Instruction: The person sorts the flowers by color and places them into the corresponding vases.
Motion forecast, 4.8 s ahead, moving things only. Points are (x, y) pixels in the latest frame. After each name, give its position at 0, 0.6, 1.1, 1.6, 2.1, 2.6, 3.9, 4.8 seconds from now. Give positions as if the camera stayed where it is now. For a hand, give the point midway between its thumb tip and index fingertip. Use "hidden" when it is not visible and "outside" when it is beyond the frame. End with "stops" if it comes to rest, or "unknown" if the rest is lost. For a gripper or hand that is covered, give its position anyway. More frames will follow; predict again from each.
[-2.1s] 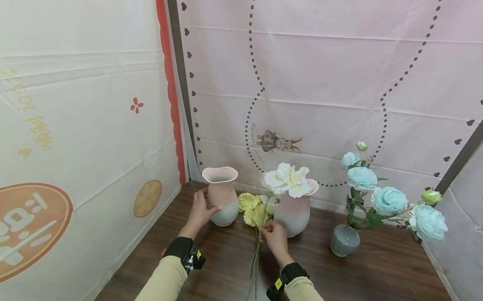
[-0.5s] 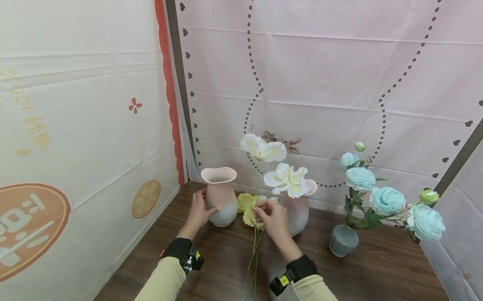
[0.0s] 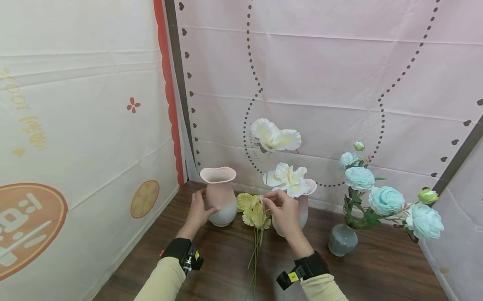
white artificial flower: (272, 139) (290, 132) (307, 127) (318, 123) (331, 114) (349, 102) (345, 100) (333, 113)
right hand: (254, 197) (268, 191) (282, 187) (293, 182) (303, 174) (313, 164) (308, 162) (301, 169)

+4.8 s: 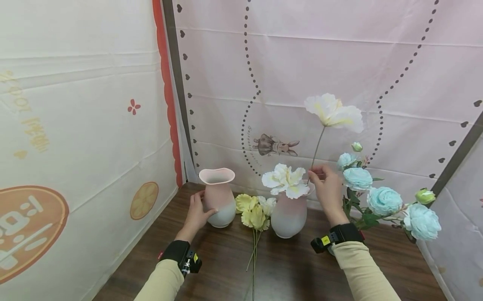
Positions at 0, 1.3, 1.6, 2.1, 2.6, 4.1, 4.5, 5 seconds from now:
white artificial flower: (331, 115) (308, 163) stops
right hand: (300, 170) (297, 177) (297, 178) (297, 179) (297, 180) (289, 203) (281, 212) (270, 224)

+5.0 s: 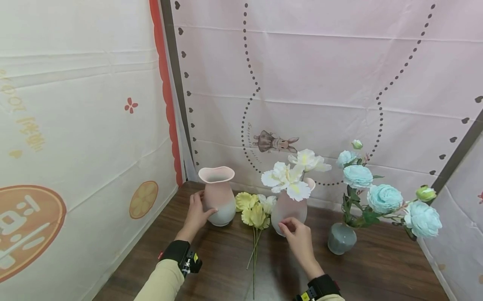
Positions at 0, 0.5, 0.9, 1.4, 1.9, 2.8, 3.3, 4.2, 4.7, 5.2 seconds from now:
white artificial flower: (268, 203) (268, 203) (268, 203) (268, 203) (268, 203) (267, 201) (264, 196) (254, 171) (254, 160) (260, 153)
right hand: (270, 222) (262, 230) (257, 232) (254, 231) (252, 230) (248, 232) (248, 227) (242, 209) (241, 201) (246, 195)

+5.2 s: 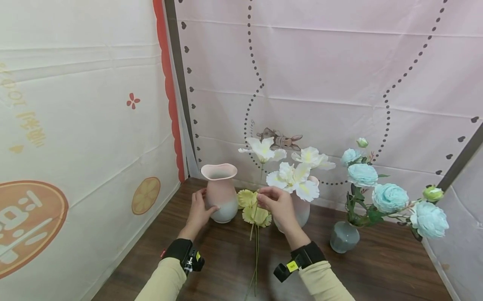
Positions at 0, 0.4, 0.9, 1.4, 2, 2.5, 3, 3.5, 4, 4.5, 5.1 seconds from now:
white artificial flower: (263, 150) (267, 145) (286, 132) (312, 123) (344, 113) (365, 110) (355, 113) (343, 119) (332, 129) (317, 168) (319, 173)
right hand: (248, 193) (252, 189) (267, 178) (287, 167) (311, 157) (325, 152) (323, 153) (316, 157) (311, 163) (314, 180) (304, 192)

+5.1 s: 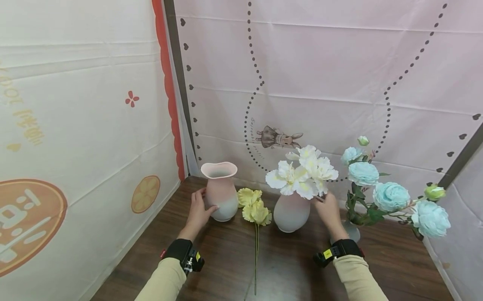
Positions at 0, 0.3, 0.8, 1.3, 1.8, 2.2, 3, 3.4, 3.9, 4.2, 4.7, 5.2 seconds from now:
yellow artificial flower: (248, 196) (248, 196) (248, 196) (248, 196) (248, 196) (248, 196) (248, 196) (248, 196) (247, 196) (250, 193) (251, 185) (252, 171)
left hand: (202, 196) (202, 196) (202, 196) (203, 200) (211, 212) (228, 225) (244, 235) (246, 238) (246, 238) (245, 235) (241, 231) (238, 224)
right hand: (304, 191) (296, 192) stops

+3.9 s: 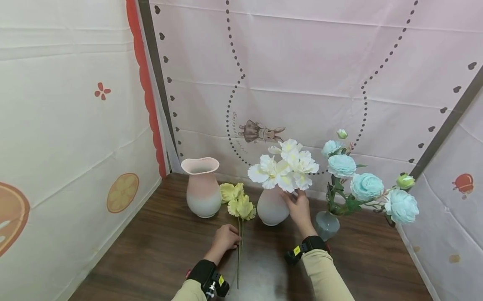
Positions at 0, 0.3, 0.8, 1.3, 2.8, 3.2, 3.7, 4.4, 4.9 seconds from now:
yellow artificial flower: (231, 191) (233, 189) (235, 181) (235, 167) (223, 114) (217, 93) (196, 62) (164, 37) (159, 39)
left hand: (230, 234) (229, 231) (224, 227) (221, 220) (209, 184) (203, 170) (189, 148) (172, 127) (169, 126)

